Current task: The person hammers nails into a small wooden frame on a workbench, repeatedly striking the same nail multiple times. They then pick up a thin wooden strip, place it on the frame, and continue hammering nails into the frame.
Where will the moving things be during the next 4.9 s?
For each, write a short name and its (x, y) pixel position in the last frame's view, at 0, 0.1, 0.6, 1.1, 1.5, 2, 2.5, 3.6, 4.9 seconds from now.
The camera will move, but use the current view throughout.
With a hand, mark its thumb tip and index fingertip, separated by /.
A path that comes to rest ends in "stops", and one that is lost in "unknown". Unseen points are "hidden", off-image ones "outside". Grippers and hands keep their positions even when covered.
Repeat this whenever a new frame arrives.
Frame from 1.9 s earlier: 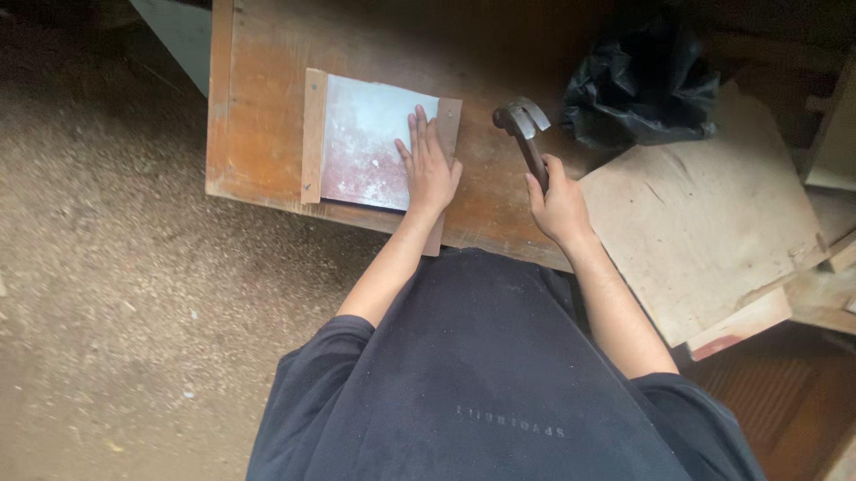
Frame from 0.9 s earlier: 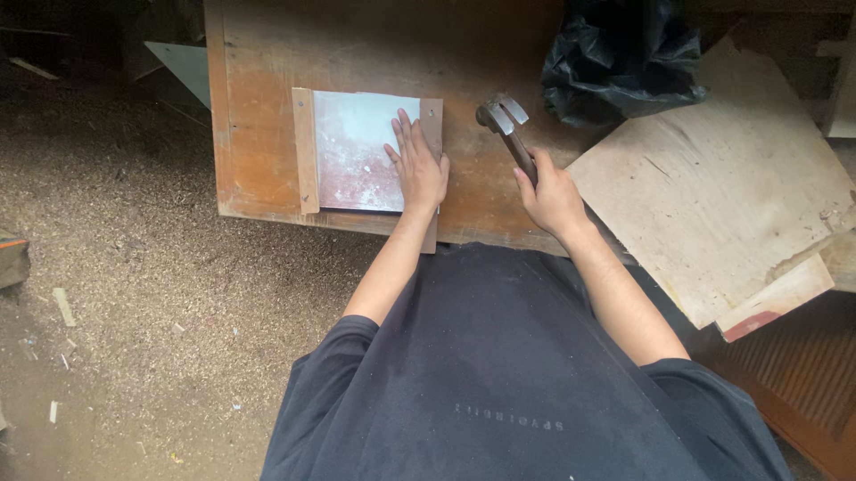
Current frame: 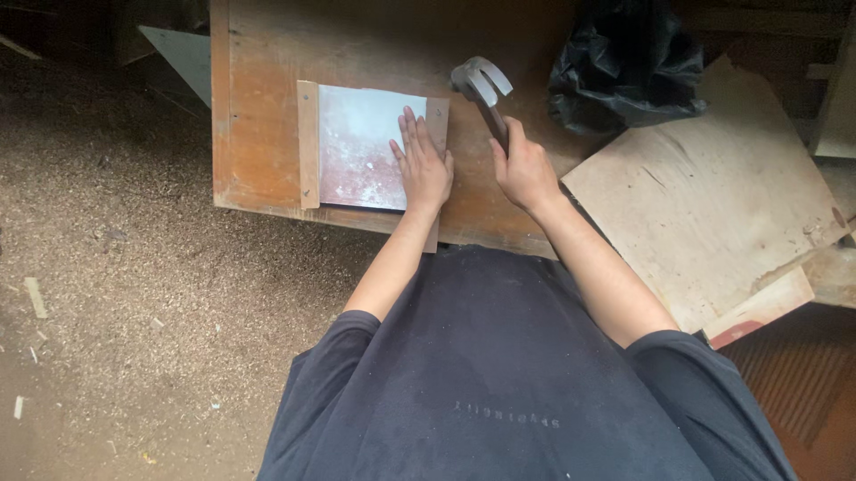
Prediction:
claw hammer: (494, 120) (489, 126) (501, 147) (502, 168) (487, 138) (510, 154) (517, 140) (515, 145) (548, 147)
wooden frame with white and pink panel: (368, 147) (369, 146) (375, 149) (379, 152) (374, 149) (374, 150) (378, 151) (377, 161) (423, 114)
thin wooden strip with nail: (433, 175) (434, 174) (441, 176) (443, 180) (440, 177) (440, 178) (446, 180) (442, 198) (434, 190)
left hand: (448, 155)/(417, 116) (448, 154)/(417, 115) (447, 132)/(417, 108) (445, 136)/(419, 111) (442, 135)/(413, 108) (441, 136)/(414, 107) (443, 132)/(416, 105) (459, 182)/(429, 134) (412, 154)/(379, 122)
right hand: (494, 144)/(505, 118) (491, 148)/(501, 123) (502, 168)/(511, 144) (507, 192)/(514, 174) (488, 161)/(494, 137) (504, 177)/(515, 154) (512, 159)/(523, 143) (510, 162)/(520, 155) (538, 171)/(537, 145)

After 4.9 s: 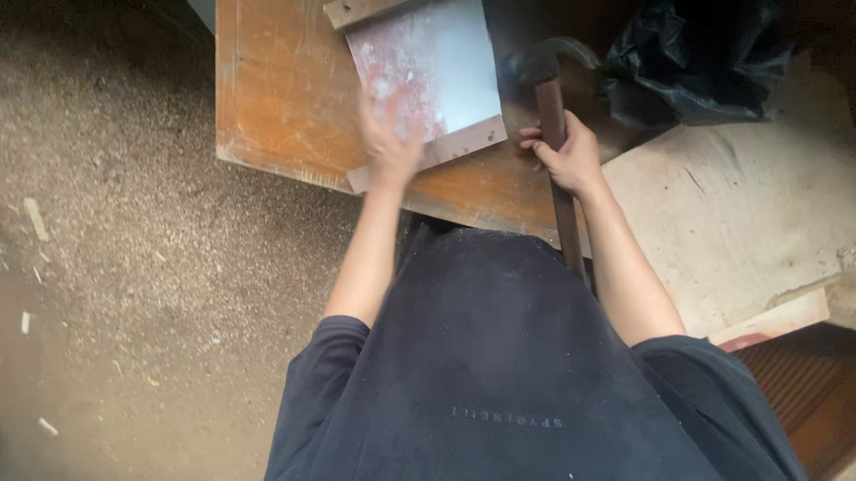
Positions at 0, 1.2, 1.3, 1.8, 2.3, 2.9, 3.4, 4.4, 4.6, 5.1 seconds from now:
claw hammer: (552, 118) (550, 129) (542, 131) (523, 136) (586, 144) (516, 164) (552, 162) (542, 156) (578, 196) (558, 135)
wooden frame with white and pink panel: (424, 69) (420, 46) (421, 45) (431, 55) stops
thin wooden strip with nail: (429, 154) (418, 127) (421, 127) (431, 135) (434, 133) (438, 132) (436, 138) (432, 133) stops
left hand: (410, 113)/(377, 74) (450, 83)/(449, 67) (451, 79)/(447, 58) (455, 85)/(449, 45) (454, 86)/(445, 43) (454, 88)/(442, 43) (478, 86)/(454, 46) (470, 84)/(452, 38) (467, 82)/(451, 35) (463, 83)/(450, 34)
right hand: (539, 143)/(541, 114) (543, 156)/(557, 153) (540, 156)/(555, 134) (533, 173)/(542, 139) (584, 173)/(591, 149) (531, 194)/(542, 162) (543, 191)/(559, 162) (535, 187)/(548, 166) (547, 192)/(549, 169) (548, 168)/(561, 149)

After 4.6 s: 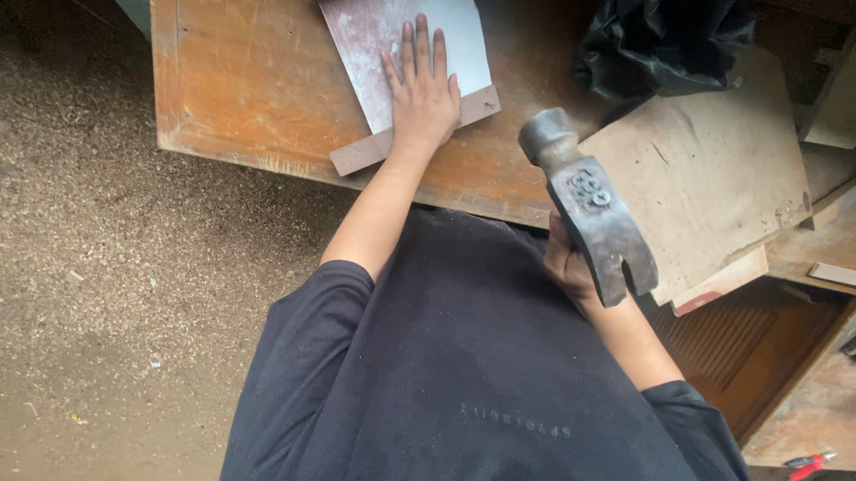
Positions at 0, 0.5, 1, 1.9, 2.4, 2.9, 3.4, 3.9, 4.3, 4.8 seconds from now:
claw hammer: (586, 214) (552, 139) (585, 169) (538, 144) (535, 151) (534, 151) (519, 143) (522, 137) (531, 137) (537, 138)
wooden frame with white and pink panel: (408, 55) (410, 54) (405, 51) (415, 41) (418, 31) (420, 30) (405, 37) (405, 34) stops
left hand: (454, 80)/(435, 29) (449, 81)/(434, 27) (449, 80)/(432, 27) (463, 132)/(472, 89) (457, 129)/(471, 88) (474, 107)/(472, 81) (465, 95)/(459, 79) (465, 92)/(459, 77) (463, 89)/(455, 76) (461, 68)/(458, 58)
right hand: (553, 209)/(555, 186) (542, 174)/(556, 154) (549, 186)/(556, 170) (531, 167)/(542, 168) (529, 169)/(538, 168) (527, 168)/(536, 163) (518, 162)/(531, 150) (518, 161)/(532, 149) (526, 159)/(535, 153) (532, 159)/(540, 149)

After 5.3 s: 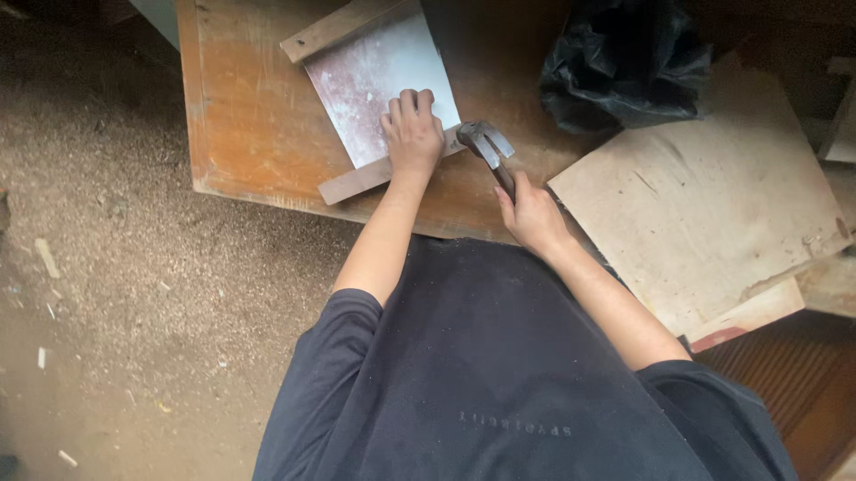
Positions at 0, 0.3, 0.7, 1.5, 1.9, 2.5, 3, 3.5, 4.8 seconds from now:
claw hammer: (499, 170) (499, 165) (498, 163) (480, 172) (484, 183) (492, 172) (480, 183) (487, 179) (483, 176)
wooden frame with white and pink panel: (381, 86) (383, 88) (383, 88) (373, 95) stops
right hand: (499, 192)/(511, 177) (502, 187)/(512, 170) (496, 186)/(508, 170) (477, 199)/(488, 177) (481, 203)/(491, 185) (494, 198)/(505, 184) (486, 216)/(491, 193) (490, 205)/(497, 191) (482, 202)/(492, 182)

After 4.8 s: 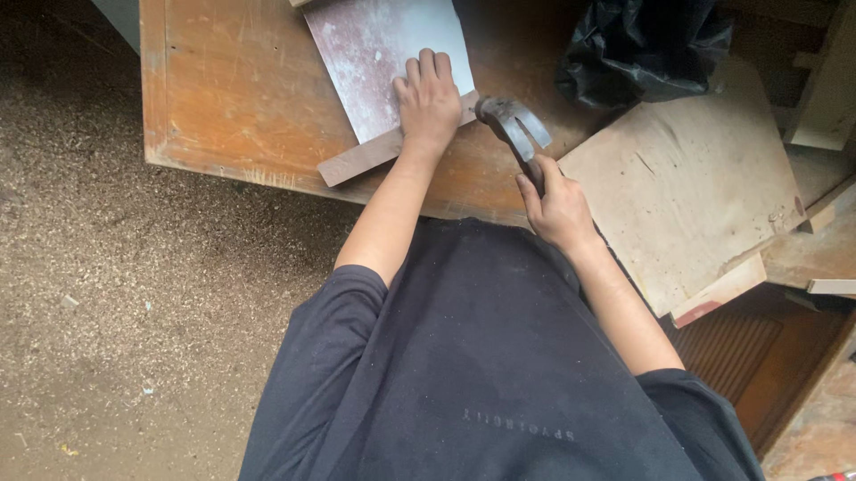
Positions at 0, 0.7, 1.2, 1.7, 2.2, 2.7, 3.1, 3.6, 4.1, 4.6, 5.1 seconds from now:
claw hammer: (524, 151) (550, 150) (548, 152) (549, 151) (544, 153) (538, 152) (529, 152) (525, 146) (539, 156) (569, 163) (531, 155)
wooden frame with white and pink panel: (389, 61) (394, 62) (403, 57) (405, 55) (405, 53) (403, 51) (406, 54) (405, 60) stops
thin wooden strip with nail: (400, 139) (404, 140) (413, 137) (413, 135) (411, 135) (410, 136) (413, 137) stops
left hand: (445, 81)/(442, 66) (445, 81)/(444, 66) (458, 140)/(471, 89) (453, 132)/(470, 94) (452, 135)/(469, 94) (465, 94)/(458, 87) (458, 85)/(458, 75) (456, 89)/(453, 73) stops
right hand: (521, 178)/(532, 158) (544, 177)/(556, 158) (543, 176)/(550, 171) (543, 175)/(553, 176) (540, 177)/(549, 178) (535, 180)/(544, 167) (528, 182)/(537, 160) (530, 183)/(539, 161) (534, 182)/(545, 166) (551, 189)/(554, 172) (528, 182)/(539, 164)

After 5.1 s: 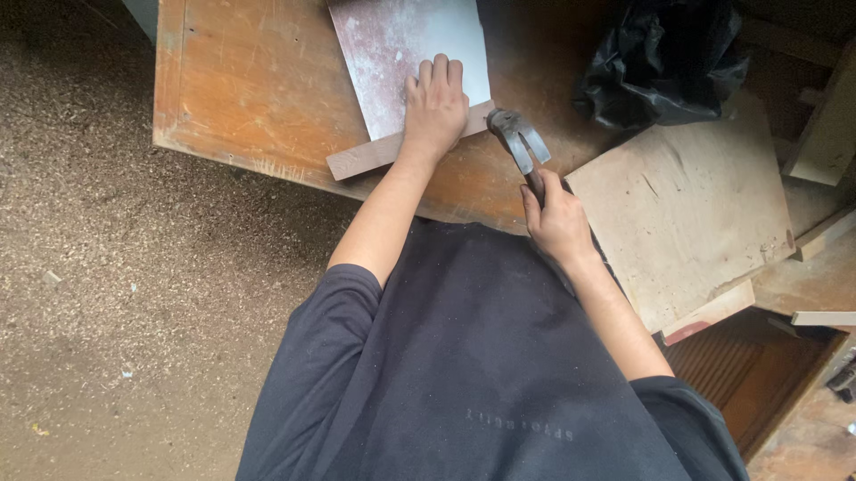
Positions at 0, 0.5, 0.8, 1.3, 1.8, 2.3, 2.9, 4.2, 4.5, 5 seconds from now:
claw hammer: (527, 160) (542, 158) (562, 153) (576, 190) (546, 153) (556, 199) (536, 152) stops
wooden frame with white and pink panel: (411, 61) (413, 63) (413, 58) (410, 57) (411, 57) (407, 51) (407, 46) (399, 37) stops
thin wooden strip with nail: (413, 139) (414, 141) (416, 137) (411, 135) (415, 138) (410, 134) (410, 132) (396, 115) (394, 110) (399, 119)
left hand: (456, 94)/(455, 73) (458, 93)/(457, 74) (459, 91)/(456, 71) (457, 88)/(454, 64) (458, 87)/(455, 66) (455, 87)/(452, 64) (464, 95)/(467, 80) (450, 112)/(458, 87) (451, 107)/(457, 82) (451, 105)/(452, 83)
right hand: (523, 187)/(535, 169) (535, 179)/(547, 171) (552, 185)/(564, 168) (547, 207)/(544, 203) (540, 178)/(553, 160) (529, 202)/(532, 187) (529, 173)/(541, 162) (525, 172)/(534, 167) stops

